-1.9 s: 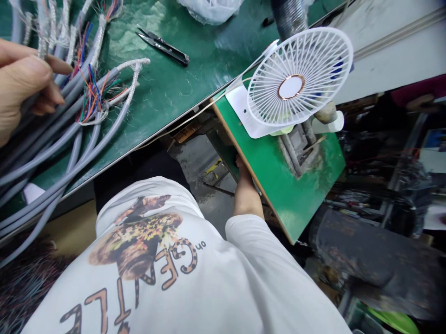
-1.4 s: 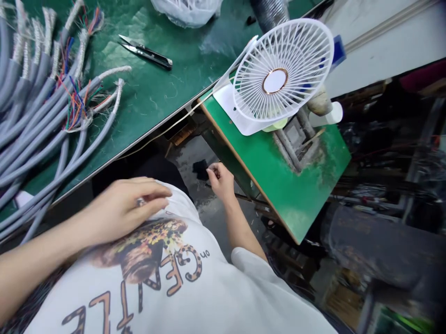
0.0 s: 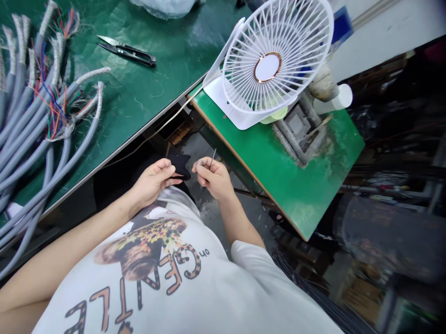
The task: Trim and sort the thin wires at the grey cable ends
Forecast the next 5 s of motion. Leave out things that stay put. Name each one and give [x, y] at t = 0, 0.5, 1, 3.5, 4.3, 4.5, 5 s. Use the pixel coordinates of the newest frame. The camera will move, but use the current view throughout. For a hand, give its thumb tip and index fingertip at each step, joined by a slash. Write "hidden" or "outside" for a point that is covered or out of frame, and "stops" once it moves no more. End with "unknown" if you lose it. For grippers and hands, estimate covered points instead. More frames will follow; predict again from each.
black cloth: [180, 166] [178, 156] [181, 162] hidden hidden hidden hidden
thin metal pick: [212, 161] [203, 163] [209, 160] hidden [145, 128] [139, 133] [139, 132]
left hand: [179, 168]/[171, 170] [173, 158]/[167, 163] [180, 180]/[180, 144] [123, 214]/[139, 200] [25, 146]/[36, 148] [41, 156]/[39, 155] outside

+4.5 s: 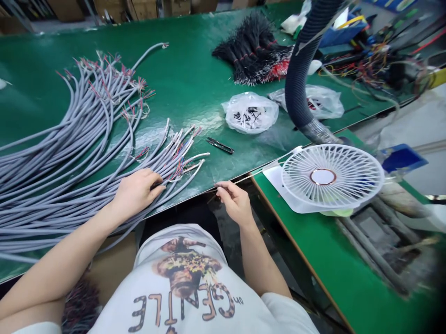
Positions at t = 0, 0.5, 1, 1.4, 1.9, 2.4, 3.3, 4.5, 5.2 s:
thin metal pick: [215, 189] [215, 188] [192, 171] [187, 173] [186, 170] [189, 160] [177, 161] [197, 170] [192, 169]
grey cable with stripped end: hidden hidden [173, 157] [179, 164] [178, 164] [172, 158] [166, 157] [175, 163] [176, 166]
left hand: [164, 186]/[160, 184] [165, 156]/[161, 153] [171, 161]/[175, 158] [175, 168]/[181, 165] [175, 167]/[182, 165] [172, 159]/[172, 167] [167, 153]/[167, 164] [173, 166]/[177, 165] [174, 168]/[176, 168]
right hand: [220, 189]/[215, 186] [219, 192]/[214, 190] [198, 178]/[190, 173] [192, 178]/[184, 173] [189, 173]/[182, 173] [190, 175]/[180, 172] [180, 167]/[173, 164] [201, 174]/[195, 172] [196, 173]/[189, 171]

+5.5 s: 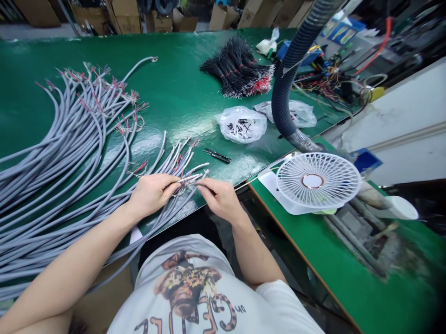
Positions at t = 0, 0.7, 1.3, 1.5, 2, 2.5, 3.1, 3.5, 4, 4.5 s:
thin metal pick: [196, 184] [187, 186] [192, 185] [186, 183] [185, 181] [184, 180] [214, 184] [190, 180] [177, 174] [177, 174]
grey cable with stripped end: [181, 182] [180, 182] [175, 173] [175, 174] [174, 171] [174, 172] [172, 174] [169, 170] stops
left hand: [180, 184]/[181, 184] [180, 184]/[181, 187] [177, 177]/[174, 176] [177, 176]/[176, 177] [174, 174]/[174, 171] [175, 176]/[169, 170] [174, 177]/[171, 174] [171, 171]/[167, 172] [166, 166]/[166, 174] [167, 166]/[165, 174]
right hand: [200, 187]/[192, 186] [190, 187]/[185, 188] [195, 189]/[189, 188] [190, 186]/[183, 184] [188, 187]/[182, 184] [185, 185]/[180, 184] [219, 184]/[212, 183] [194, 185]/[188, 183] [181, 180]/[173, 178] [181, 179]/[173, 177]

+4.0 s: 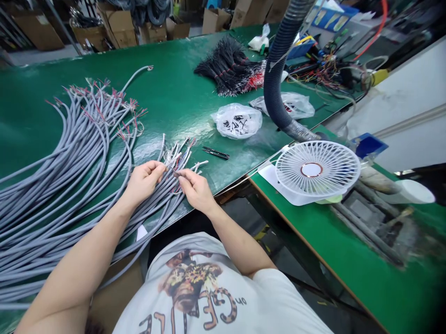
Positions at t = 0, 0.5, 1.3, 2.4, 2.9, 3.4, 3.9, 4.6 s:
thin metal pick: [176, 173] [176, 172] [175, 170] [192, 173] [188, 174] [179, 172] [186, 172] [172, 170]
grey cable with stripped end: [165, 167] [166, 167] [171, 169] [172, 172] [173, 174] [172, 176] [164, 167] [166, 168]
left hand: [165, 166]/[165, 173] [165, 166]/[165, 174] [171, 171]/[170, 178] [171, 175]/[172, 166] [170, 176]/[171, 161] [173, 177]/[167, 172] [166, 169]/[164, 166] [166, 169]/[166, 167]
right hand: [179, 178]/[172, 177] [179, 177]/[172, 176] [177, 173]/[172, 177] [194, 176]/[192, 178] [190, 177]/[188, 179] [179, 173]/[180, 176] [191, 175]/[186, 174] [176, 174]/[171, 175]

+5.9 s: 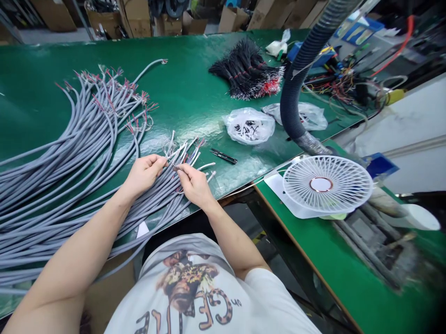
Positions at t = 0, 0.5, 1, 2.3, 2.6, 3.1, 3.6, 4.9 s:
grey cable with stripped end: [167, 161] [169, 162] [172, 164] [171, 164] [169, 164] [171, 166] [175, 169] [177, 167]
small black sleeve tube: hidden hidden hidden hidden hidden [193, 171] [191, 171] [183, 161]
left hand: [167, 158]/[167, 168] [168, 160]/[165, 171] [171, 164]/[167, 175] [171, 166]/[167, 173] [170, 164]/[169, 172] [172, 167]/[169, 170] stops

